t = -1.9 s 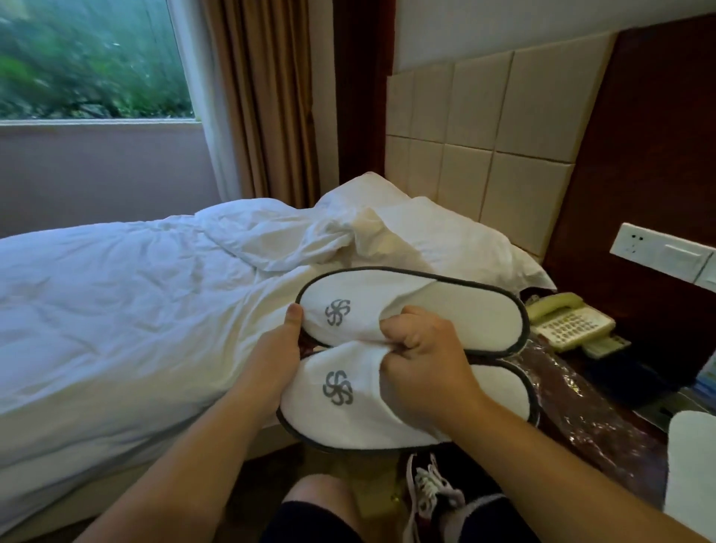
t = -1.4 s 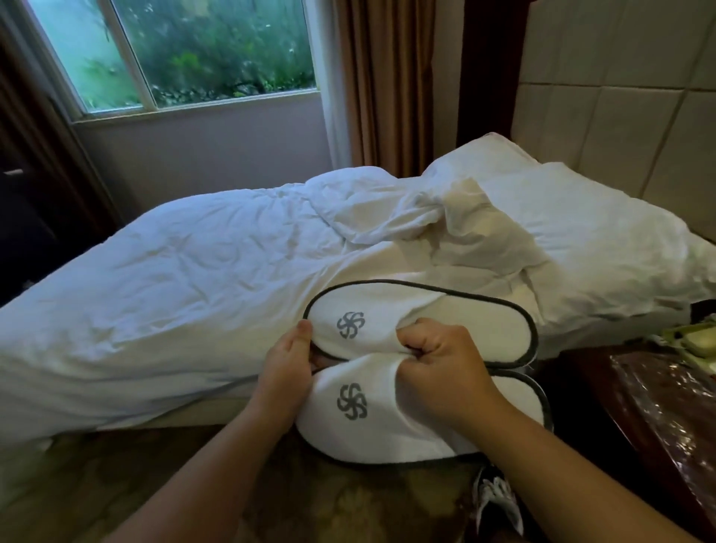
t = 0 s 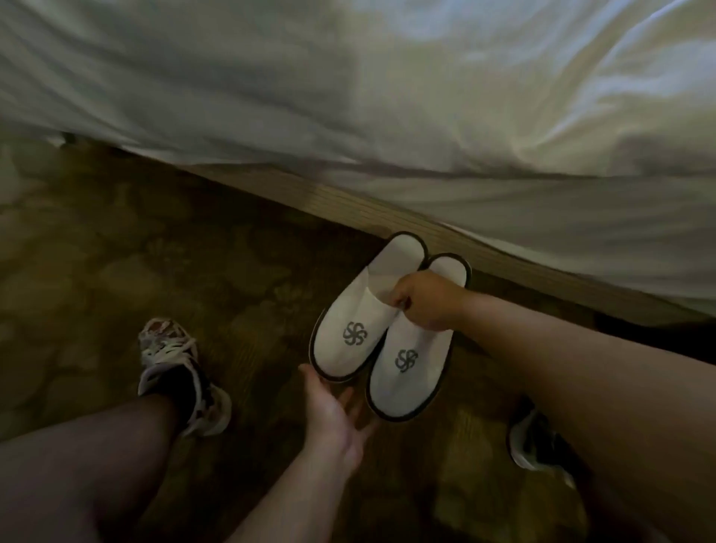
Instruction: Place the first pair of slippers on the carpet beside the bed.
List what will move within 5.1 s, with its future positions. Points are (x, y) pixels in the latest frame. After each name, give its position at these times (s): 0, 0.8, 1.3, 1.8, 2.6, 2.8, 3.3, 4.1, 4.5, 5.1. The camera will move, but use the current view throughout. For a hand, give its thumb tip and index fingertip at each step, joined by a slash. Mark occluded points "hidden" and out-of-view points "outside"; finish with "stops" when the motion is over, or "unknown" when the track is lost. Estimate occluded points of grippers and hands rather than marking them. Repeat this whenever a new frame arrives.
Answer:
white slipper with dark trim: (367, 305) (326, 305) (326, 313) (327, 313) (306, 294) (306, 293) (299, 292) stops
white slipper with dark trim: (417, 341) (365, 319) stops
left hand: (306, 360)/(328, 366) (291, 337)/(324, 341) (292, 343)/(315, 354) (283, 338)/(309, 347) (266, 322)/(294, 320) (260, 314)/(290, 317) (250, 314)/(285, 314) (251, 316)/(283, 311) (251, 314)/(286, 311) (308, 340)/(336, 344)
right hand: (415, 303)/(400, 310) (352, 297)/(341, 297) (346, 297)/(335, 296) (312, 237)/(334, 242) (292, 234)/(316, 234) (285, 229)/(310, 231) (285, 226)/(308, 230) (285, 226)/(305, 229) (285, 227)/(305, 231) (331, 240)/(350, 248)

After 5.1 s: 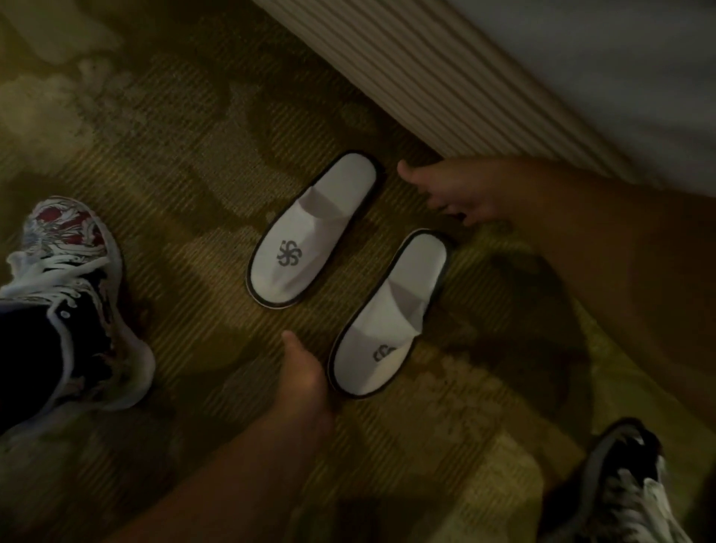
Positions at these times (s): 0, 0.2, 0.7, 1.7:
white slipper with dark trim: (388, 315) (391, 314) (396, 302) (365, 268)
left hand: (294, 325)/(338, 336) (308, 331)/(352, 347) (308, 298)/(334, 319) (269, 286)/(310, 297)
right hand: (391, 161)/(415, 187) (411, 189)/(423, 209) (429, 203)/(443, 219) (378, 147)/(402, 166)

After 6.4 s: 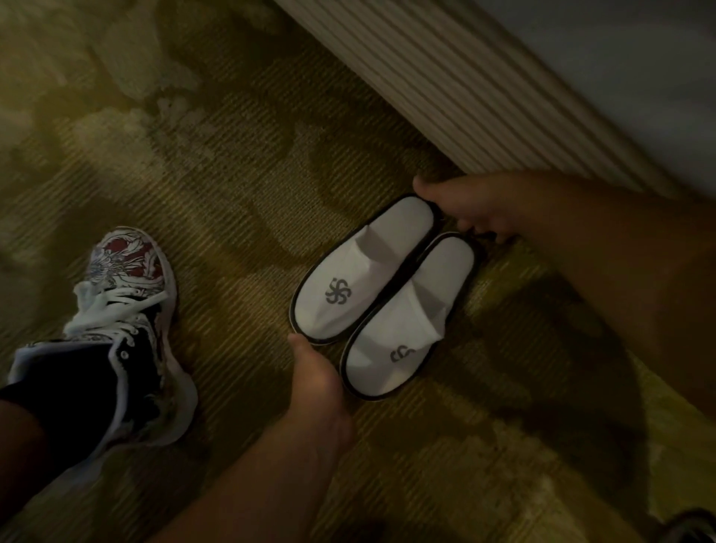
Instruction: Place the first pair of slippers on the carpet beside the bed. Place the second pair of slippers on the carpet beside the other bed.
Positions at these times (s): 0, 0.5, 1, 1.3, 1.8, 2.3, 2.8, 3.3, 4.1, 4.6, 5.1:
white slipper with dark trim: (409, 317) (409, 317) (429, 341) stops
right hand: (408, 182)/(434, 204) (419, 189)/(442, 213) (438, 205)/(446, 228) (529, 271)/(529, 260) unknown

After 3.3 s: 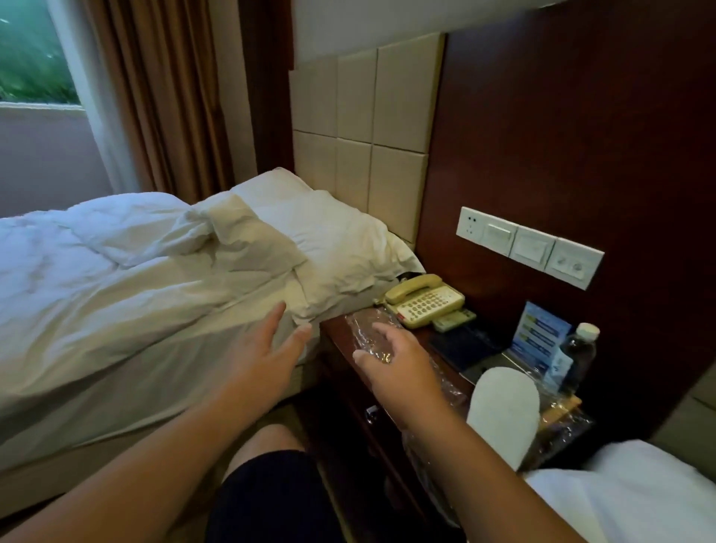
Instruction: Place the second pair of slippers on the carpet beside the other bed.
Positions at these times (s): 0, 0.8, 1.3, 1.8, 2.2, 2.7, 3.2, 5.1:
all-white slipper with logo: (502, 420) (498, 437) (482, 408) (356, 285) (228, 253) (74, 265) (18, 284) outside
all-white slipper with logo: hidden hidden (517, 383) (393, 272) (280, 259) (216, 255) (184, 271) (102, 283)
left hand: (305, 318)/(283, 294) (422, 391)/(402, 344) (402, 388)/(381, 337) (356, 319)/(350, 293) (261, 287)/(244, 261) (124, 306)/(124, 275) (37, 279)/(64, 274) (62, 283)/(52, 311)
right hand: (356, 350)/(372, 321) (461, 451)/(542, 421) (462, 424)/(494, 422) (345, 317)/(371, 288) (265, 299)/(271, 266) (215, 273)/(220, 257) (173, 273)/(188, 263) (44, 319)/(64, 292)

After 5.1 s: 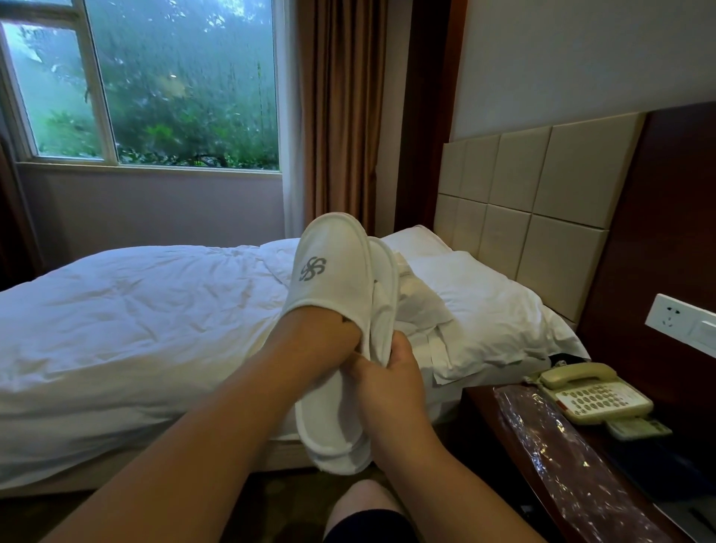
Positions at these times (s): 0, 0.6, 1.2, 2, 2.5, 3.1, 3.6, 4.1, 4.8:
all-white slipper with logo: (330, 325) (279, 333) (263, 341) (261, 370) (258, 367) (272, 356) (279, 324) (279, 325) (303, 379)
all-white slipper with logo: (379, 330) (348, 360) (360, 352) (351, 365) (351, 346) (377, 347) (369, 321) (364, 322) (368, 327)
left hand: (342, 323)/(335, 343) (300, 330)/(303, 321) (322, 323)/(298, 304) (317, 338)/(297, 362) (312, 341)/(305, 350) (289, 380)/(290, 354) (306, 353)/(294, 319) (307, 355)/(299, 324) (246, 282)/(257, 276)
right hand: (343, 349)/(356, 332) (344, 354)/(354, 338) (389, 331)/(372, 354) (327, 347)/(313, 343) (318, 329)/(317, 298) (356, 352)/(366, 346) (355, 336)/(358, 336) (331, 347)/(339, 338) (320, 331)/(335, 300)

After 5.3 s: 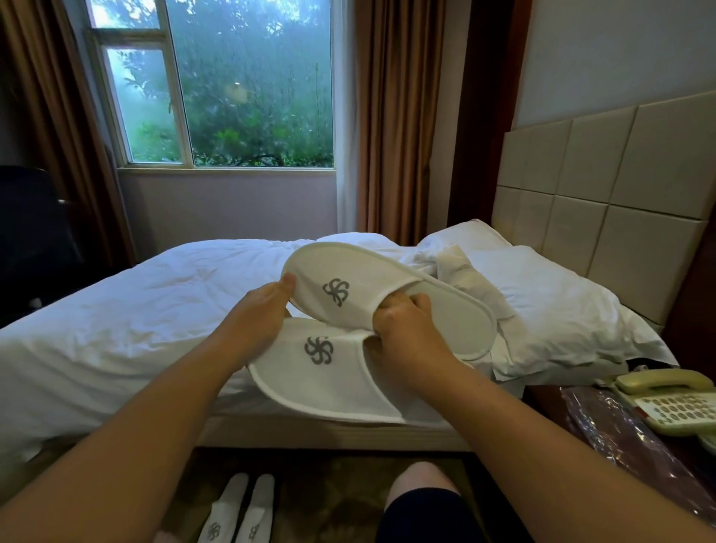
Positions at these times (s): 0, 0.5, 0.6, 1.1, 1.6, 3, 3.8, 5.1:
all-white slipper with logo: (352, 375) (314, 384) (300, 383) (207, 342) (170, 268) outside outside outside
all-white slipper with logo: (388, 299) (357, 296) (342, 292) (215, 264) (170, 221) outside outside outside
left hand: (285, 270)/(294, 309) (250, 289)/(266, 332) (230, 287)/(253, 330) (115, 280)/(145, 310) (84, 233)/(110, 257) outside outside outside
right hand: (368, 335)/(359, 320) (329, 335)/(346, 334) (312, 331)/(326, 335) (210, 296)/(222, 292) (171, 235)/(179, 235) outside outside outside

